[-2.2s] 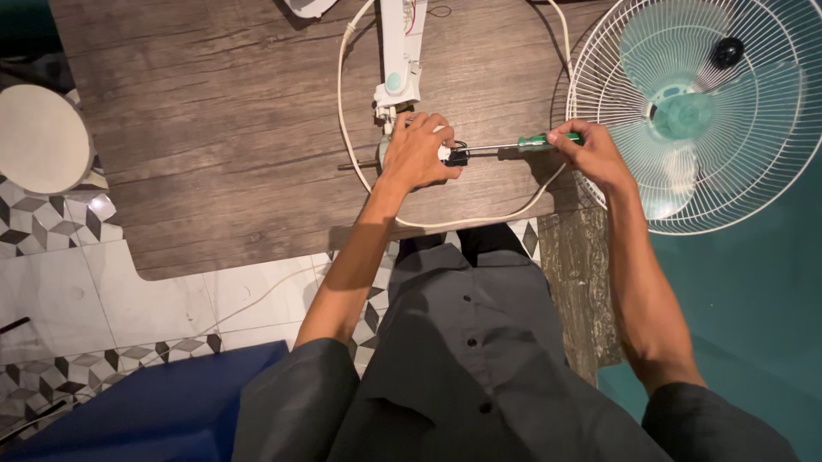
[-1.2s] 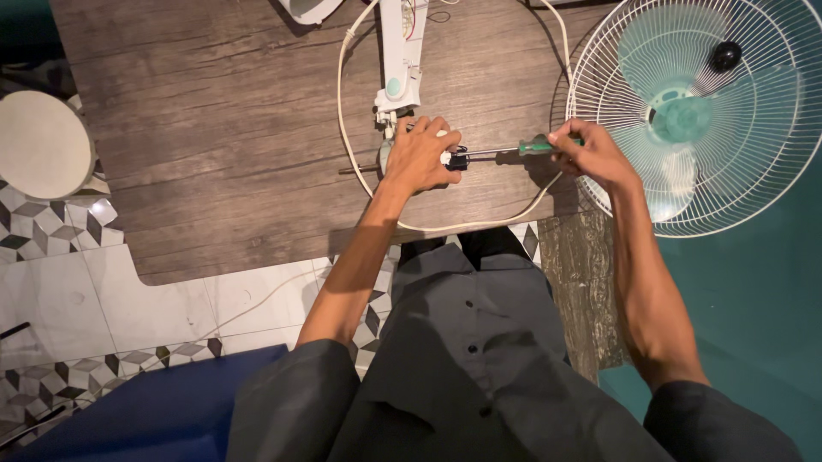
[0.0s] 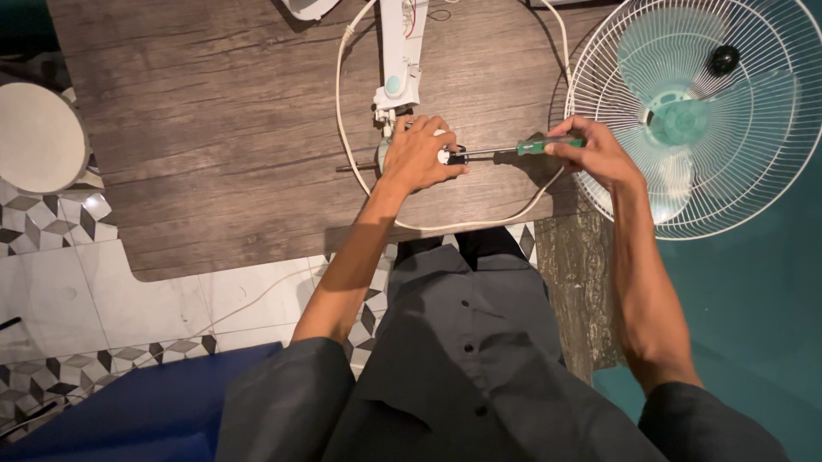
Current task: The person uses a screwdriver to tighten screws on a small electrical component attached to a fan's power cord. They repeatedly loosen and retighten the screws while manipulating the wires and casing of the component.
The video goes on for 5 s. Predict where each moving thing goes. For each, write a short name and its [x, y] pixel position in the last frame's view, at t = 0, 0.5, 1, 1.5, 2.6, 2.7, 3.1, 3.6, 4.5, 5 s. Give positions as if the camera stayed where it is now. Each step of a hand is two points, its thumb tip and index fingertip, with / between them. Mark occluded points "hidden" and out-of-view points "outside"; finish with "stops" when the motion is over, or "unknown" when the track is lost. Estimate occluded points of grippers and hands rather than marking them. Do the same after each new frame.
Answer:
right hand: [549, 149]/[552, 139] [549, 152]/[551, 136] [549, 149]/[549, 133] [548, 148]/[549, 135] [551, 151]/[552, 140] [555, 147]/[556, 144] [554, 148]/[557, 143] [542, 166]/[543, 150] stops

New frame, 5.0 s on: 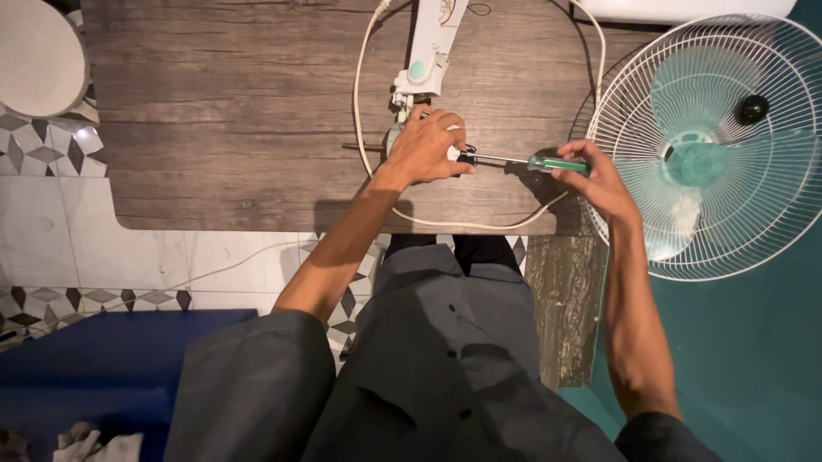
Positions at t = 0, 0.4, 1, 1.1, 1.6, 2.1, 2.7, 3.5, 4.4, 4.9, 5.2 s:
right hand: [554, 175]/[561, 156] [556, 163]/[554, 161] [561, 158]/[560, 161] [558, 163]/[557, 163] [558, 169]/[558, 156] [558, 168]/[561, 153] [564, 160]/[562, 160] [562, 158]/[562, 154] [563, 153]/[562, 155] [565, 152]/[563, 158] [560, 174]/[562, 164]

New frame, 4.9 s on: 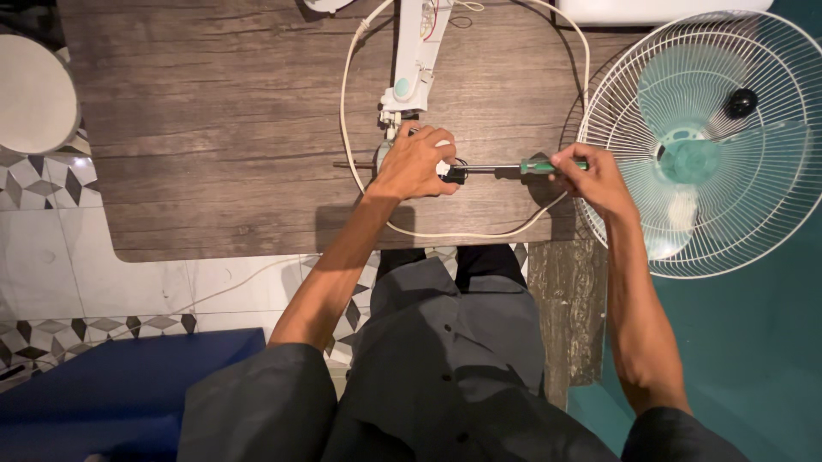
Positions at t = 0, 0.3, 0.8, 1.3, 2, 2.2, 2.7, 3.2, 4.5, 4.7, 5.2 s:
right hand: [553, 159]/[552, 164] [550, 181]/[551, 171] [549, 189]/[551, 171] [553, 186]/[555, 175] [552, 176]/[552, 169] [553, 180]/[558, 166] [553, 180]/[554, 163] [554, 178]/[557, 153] [554, 158]/[556, 157] [555, 163]/[558, 164] [552, 179]/[556, 165]

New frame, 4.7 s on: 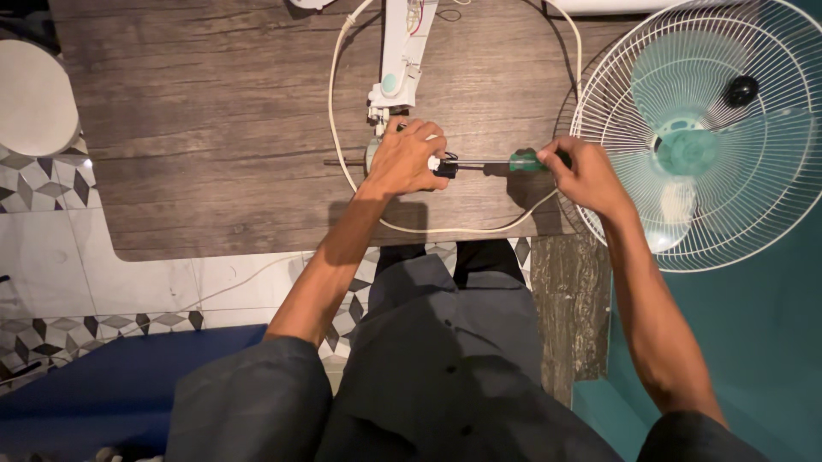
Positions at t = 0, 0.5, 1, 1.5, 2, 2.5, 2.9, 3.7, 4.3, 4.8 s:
green-handled screwdriver: [518, 162] [517, 165] [518, 163] [519, 162] [516, 168] [516, 165] [519, 165] [517, 176] [502, 175] [496, 149]
right hand: [542, 157]/[545, 158] [539, 174]/[543, 160] [538, 177]/[540, 161] [542, 159]/[542, 165] [536, 180]/[538, 171] [535, 178]/[537, 164] [538, 162]/[537, 168] [538, 178]/[540, 172] [522, 189]/[529, 173] [470, 186]/[469, 165]

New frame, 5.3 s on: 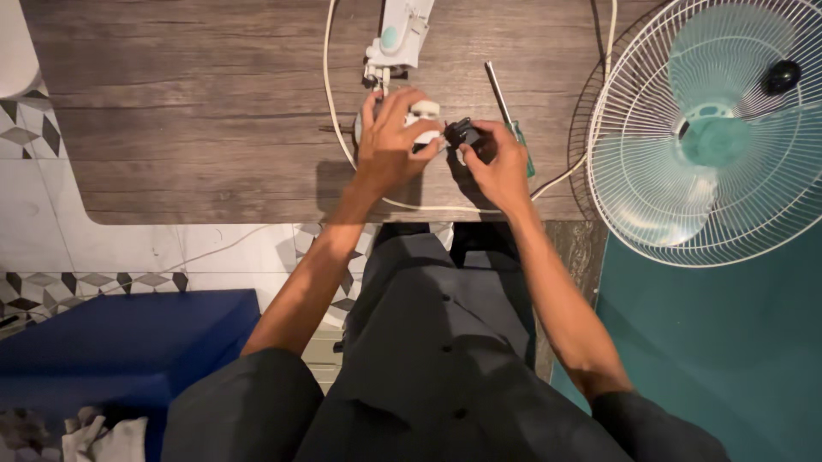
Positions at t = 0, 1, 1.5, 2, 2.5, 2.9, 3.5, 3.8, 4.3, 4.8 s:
small black wired capacitor: [462, 133] [429, 114] [400, 95] [387, 92] [382, 87] [385, 95] [404, 141] [409, 145] [436, 150] [452, 140]
fan motor with white stand arm: [397, 126] [351, 98] [345, 92] [343, 94] [346, 95] [346, 96] [351, 114] [354, 123] [365, 122] [399, 129]
left hand: [438, 142]/[436, 129] [384, 122]/[376, 97] [380, 116]/[373, 93] [379, 120]/[369, 99] [382, 118]/[371, 96] [380, 116]/[372, 98] [396, 120]/[382, 119] [393, 153]/[387, 131] [400, 157]/[399, 124] [438, 162]/[434, 130]
right hand: [465, 149]/[476, 126] [427, 126]/[433, 107] [405, 106]/[410, 89] [397, 103]/[397, 88] [390, 103]/[390, 91] [392, 116]/[391, 103] [423, 139]/[421, 134] [430, 141]/[423, 133] [449, 159]/[445, 142] [458, 154]/[456, 133]

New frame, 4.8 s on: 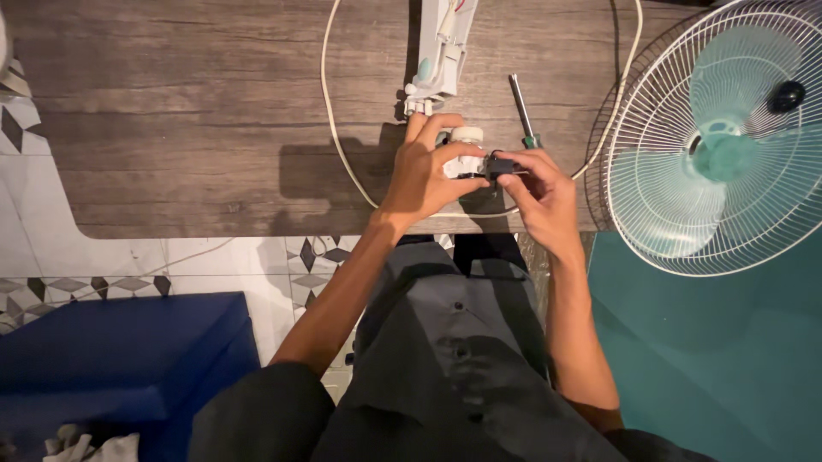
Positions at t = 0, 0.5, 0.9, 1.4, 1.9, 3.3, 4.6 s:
left hand: [481, 186]/[480, 154] [482, 185]/[479, 152] [479, 183]/[478, 152] [483, 184]/[483, 155] [487, 184]/[492, 153] [490, 180]/[477, 173] [490, 182]/[485, 167]

